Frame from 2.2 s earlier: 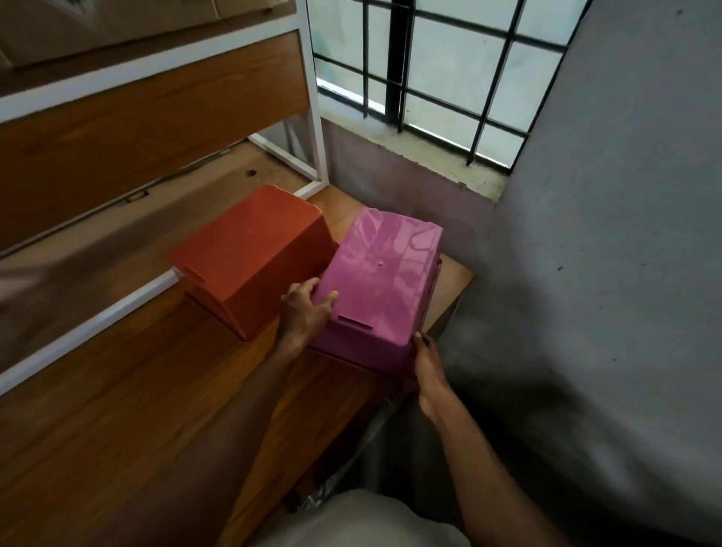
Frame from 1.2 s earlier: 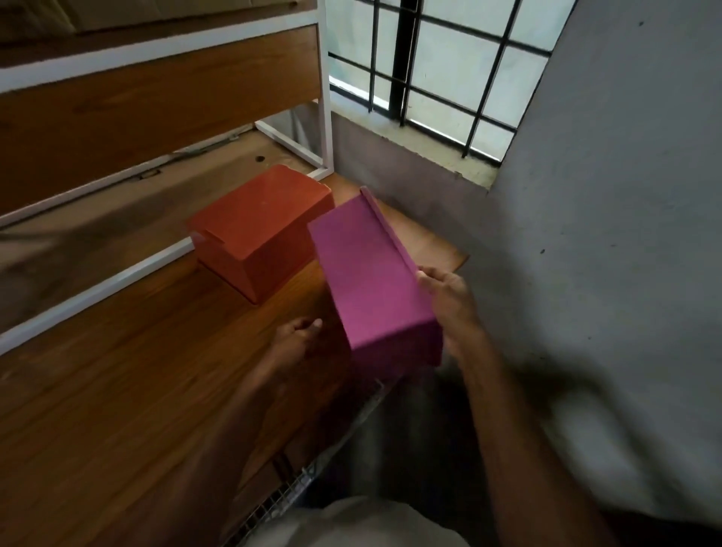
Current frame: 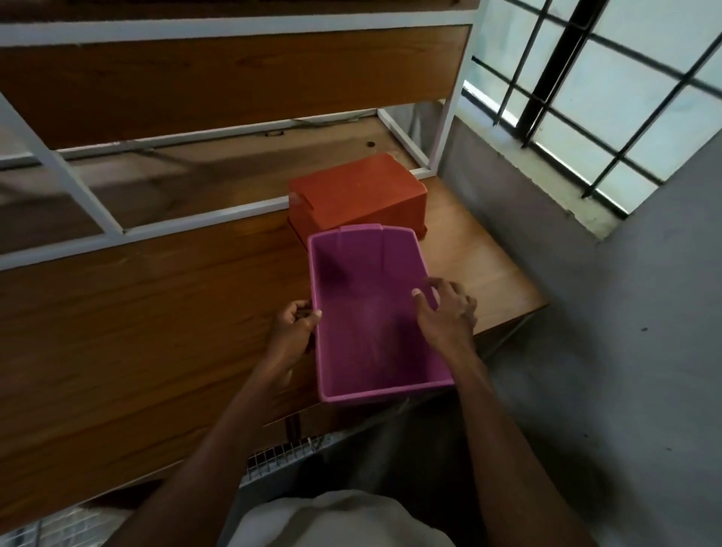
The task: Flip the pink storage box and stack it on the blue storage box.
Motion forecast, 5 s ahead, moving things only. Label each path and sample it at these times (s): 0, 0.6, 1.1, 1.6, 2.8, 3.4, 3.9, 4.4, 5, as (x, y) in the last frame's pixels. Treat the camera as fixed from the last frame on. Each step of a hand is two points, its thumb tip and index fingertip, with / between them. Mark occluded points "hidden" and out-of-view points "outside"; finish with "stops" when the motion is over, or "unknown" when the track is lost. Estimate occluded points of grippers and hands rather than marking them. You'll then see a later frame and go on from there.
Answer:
pink storage box: (375, 314) (364, 328) (201, 411) outside outside outside outside outside outside
left hand: (317, 310)/(319, 305) (298, 329)/(291, 312) (103, 466)/(107, 432) outside outside unknown
right hand: (415, 292)/(422, 284) (417, 308)/(416, 299) (273, 348)/(255, 353) outside outside outside outside outside outside

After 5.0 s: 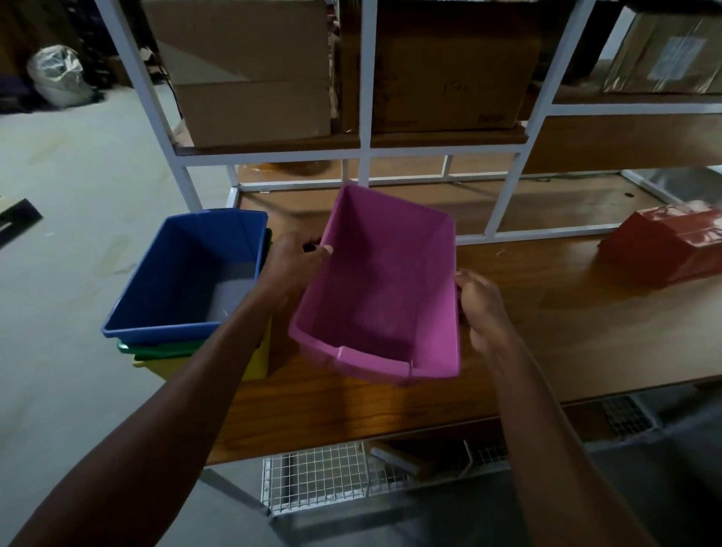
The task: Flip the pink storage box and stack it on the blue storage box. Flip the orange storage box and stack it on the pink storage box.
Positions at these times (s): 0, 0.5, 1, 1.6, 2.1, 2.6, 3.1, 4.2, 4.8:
pink storage box: (384, 284) (368, 262) (254, 222) (177, 231) (184, 252) (195, 261) (192, 262) hidden hidden
left hand: (329, 245)/(334, 242) (285, 219)/(307, 220) (155, 189)/(185, 185) (95, 207)/(125, 202) (117, 241)/(137, 231) (121, 248)/(144, 240) (114, 235)/(130, 238) (476, 348)/(492, 355) (643, 345)/(656, 352)
right hand: (455, 279)/(443, 276) (440, 231)/(421, 237) (327, 183)/(310, 190) (245, 202)/(225, 210) (239, 224)/(227, 228) (253, 241)/(244, 246) (256, 241)/(250, 242) (577, 410)/(565, 404) outside/(720, 395)

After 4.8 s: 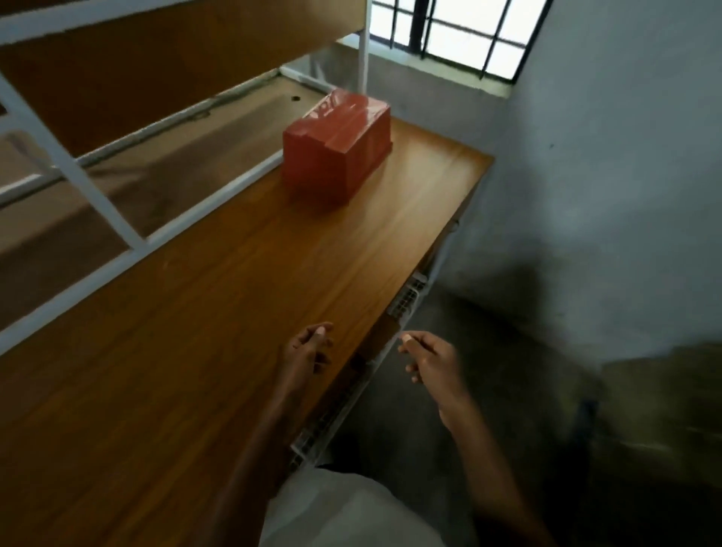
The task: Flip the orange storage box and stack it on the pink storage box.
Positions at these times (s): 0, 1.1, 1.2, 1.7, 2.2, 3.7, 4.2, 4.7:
orange storage box: (337, 144) (352, 133) (352, 132) (355, 137) (362, 124) (367, 169) (368, 172) (367, 180)
left hand: (320, 331)/(335, 329) (352, 158)/(331, 166) (355, 156)/(339, 166) (357, 165)/(339, 170) (335, 149)/(305, 122) (333, 175)/(333, 174) (329, 168)/(323, 175) (334, 181)/(326, 179)
right hand: (406, 337)/(398, 337) (393, 126)/(395, 123) (392, 123)/(398, 115) (397, 121)/(395, 116) (400, 93)/(393, 83) (408, 149)/(408, 163) (401, 139)/(393, 149) (396, 145)/(390, 151)

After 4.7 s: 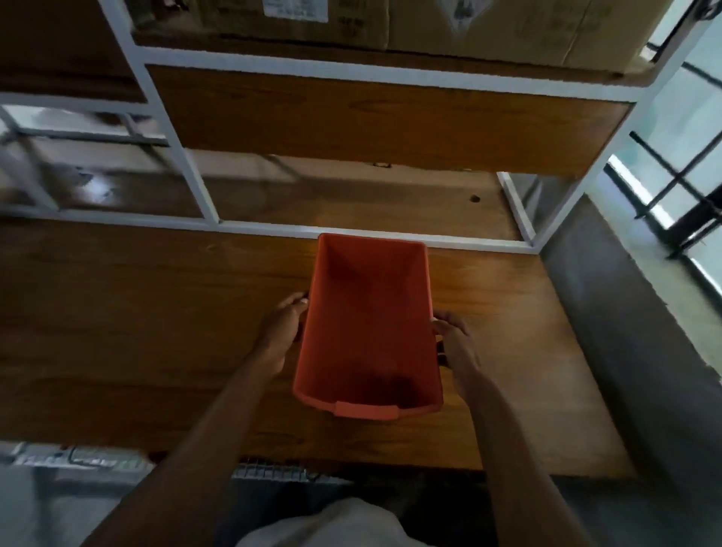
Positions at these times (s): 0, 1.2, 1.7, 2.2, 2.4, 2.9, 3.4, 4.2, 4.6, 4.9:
orange storage box: (369, 326) outside outside outside outside outside outside outside outside outside
left hand: (305, 297)/(310, 290) outside outside outside outside outside outside outside outside outside
right hand: (435, 323)/(422, 322) outside outside outside outside outside outside outside outside outside

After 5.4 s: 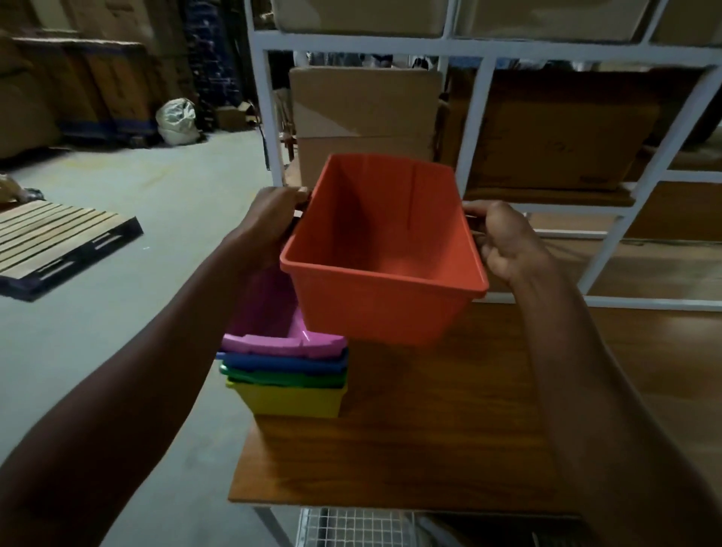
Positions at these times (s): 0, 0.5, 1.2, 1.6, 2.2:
orange storage box: (386, 248) (300, 244) (287, 254) (289, 272) (290, 276)
left hand: (305, 197)/(320, 204) (227, 202)/(246, 213) (218, 217)/(235, 225) (226, 247)/(241, 259) (227, 253)/(243, 256)
right hand: (463, 208)/(451, 213) (365, 205)/(350, 209) (342, 213)/(332, 220) (343, 241)/(335, 250) (342, 255)/(337, 262)

